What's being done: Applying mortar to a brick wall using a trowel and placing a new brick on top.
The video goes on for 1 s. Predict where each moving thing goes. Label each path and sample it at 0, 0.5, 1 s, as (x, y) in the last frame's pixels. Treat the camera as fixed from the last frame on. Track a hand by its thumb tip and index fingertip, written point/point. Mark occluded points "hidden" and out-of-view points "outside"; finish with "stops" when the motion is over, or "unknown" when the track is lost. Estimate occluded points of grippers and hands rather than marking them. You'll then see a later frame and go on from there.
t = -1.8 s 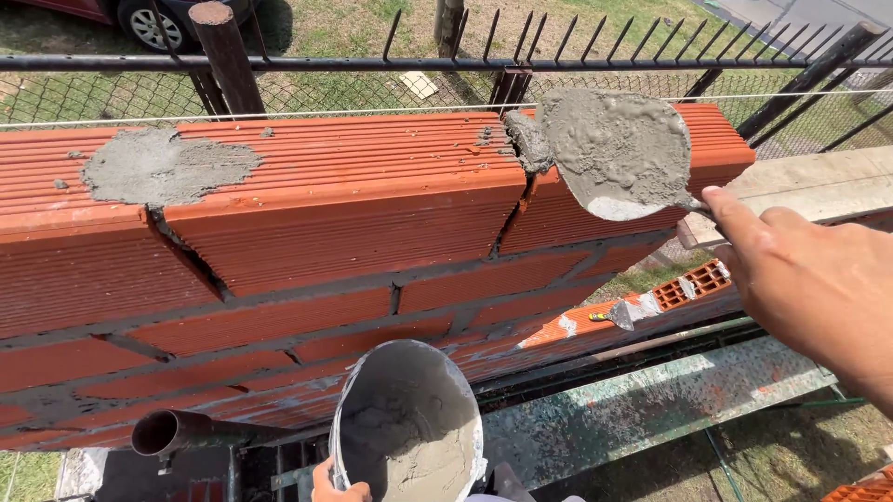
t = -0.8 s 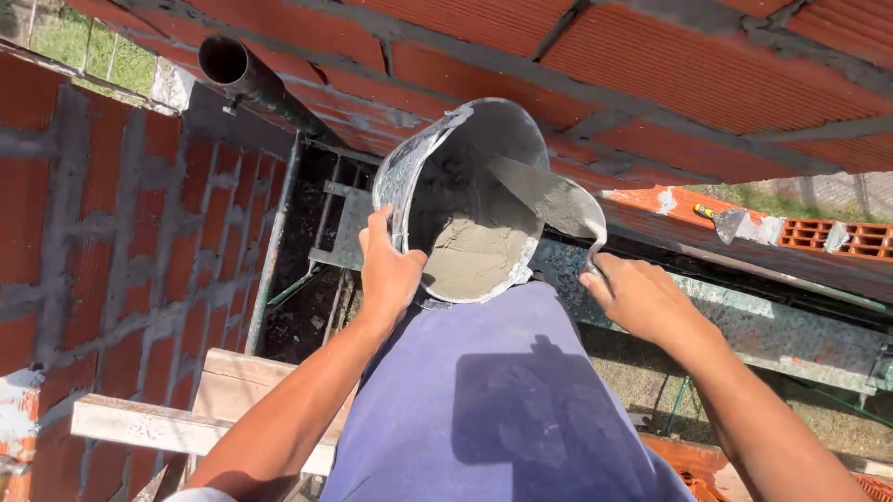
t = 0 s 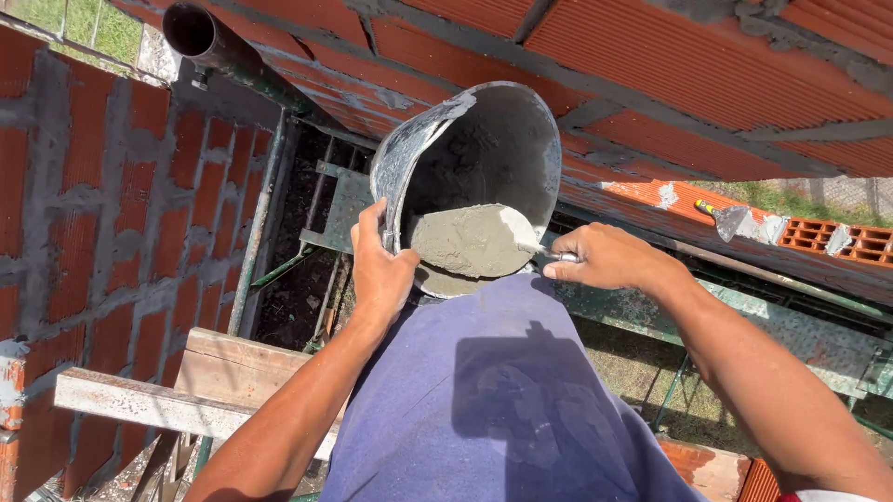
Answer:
metal trowel with wooden handle: (481, 240) outside hidden
left hand: (406, 262)/(384, 204) (390, 234)/(367, 186) (389, 228)/(369, 182)
right hand: (554, 271)/(573, 274) outside outside

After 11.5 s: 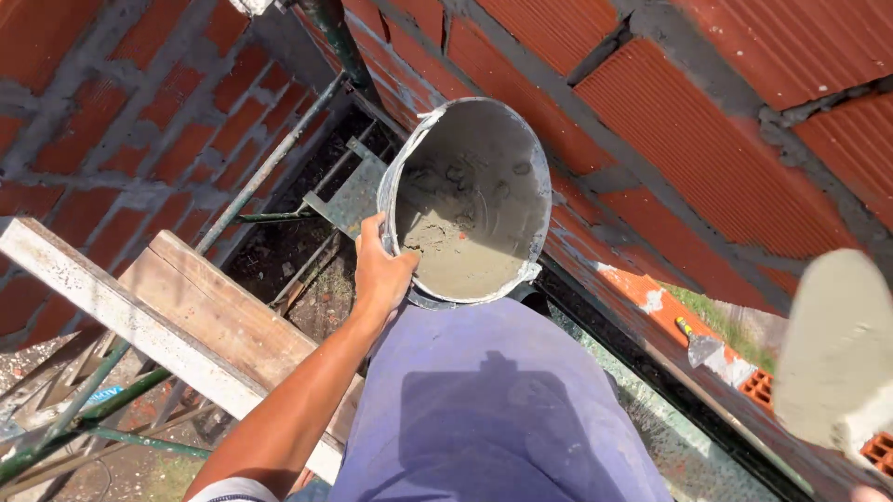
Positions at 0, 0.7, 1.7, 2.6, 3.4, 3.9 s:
metal trowel with wooden handle: (837, 356) (468, 211) (508, 233) outside (486, 222) (426, 262)
gray mortar bucket: (466, 202) (418, 156) (399, 178) (418, 158) (445, 167) (440, 204)
left hand: (409, 264)/(385, 218) (350, 194)/(358, 142) (340, 210)/(320, 168) (345, 131)/(348, 102) (352, 168)/(377, 126) (351, 210)/(386, 163)
right hand: (772, 441)/(773, 454) (493, 274)/(494, 274) (523, 331)/(495, 330) (566, 323)/(559, 315) (458, 275)/(459, 302) (411, 304)/(413, 324)

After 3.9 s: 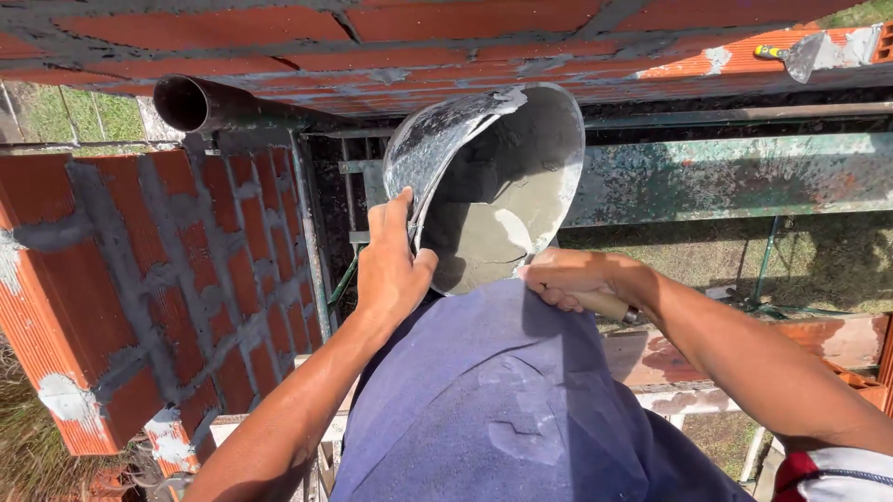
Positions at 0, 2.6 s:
metal trowel with wooden handle: (505, 234) outside
right hand: (523, 279)/(538, 292) outside

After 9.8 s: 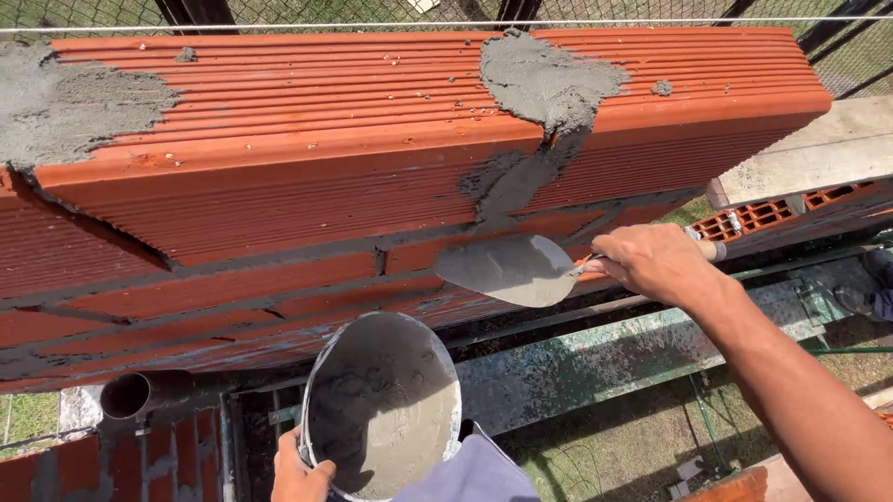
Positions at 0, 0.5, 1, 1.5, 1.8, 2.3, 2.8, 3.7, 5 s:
metal trowel with wooden handle: (513, 271) (532, 241) (584, 205) (427, 397) (437, 360) (435, 397) (453, 357) outside (295, 280)
gray mortar bucket: (381, 407) (391, 397) (400, 388) (380, 386) (356, 388) (388, 371) (412, 372) (282, 451) (282, 433)
left hand: (326, 469)/(306, 431) (345, 462)/(317, 428) (354, 452)/(327, 417) (345, 463)/(316, 428) (330, 480)/(295, 443) (355, 460)/(326, 416) (373, 463)/(349, 410) outside outside/(215, 492)
right hand: (596, 267)/(617, 260) (627, 227)/(655, 211) (715, 202)/(726, 192) (495, 381)/(505, 388) (501, 372)/(521, 369) (490, 384)/(494, 401) (498, 352)/(508, 363) outside (384, 274)/(425, 255)

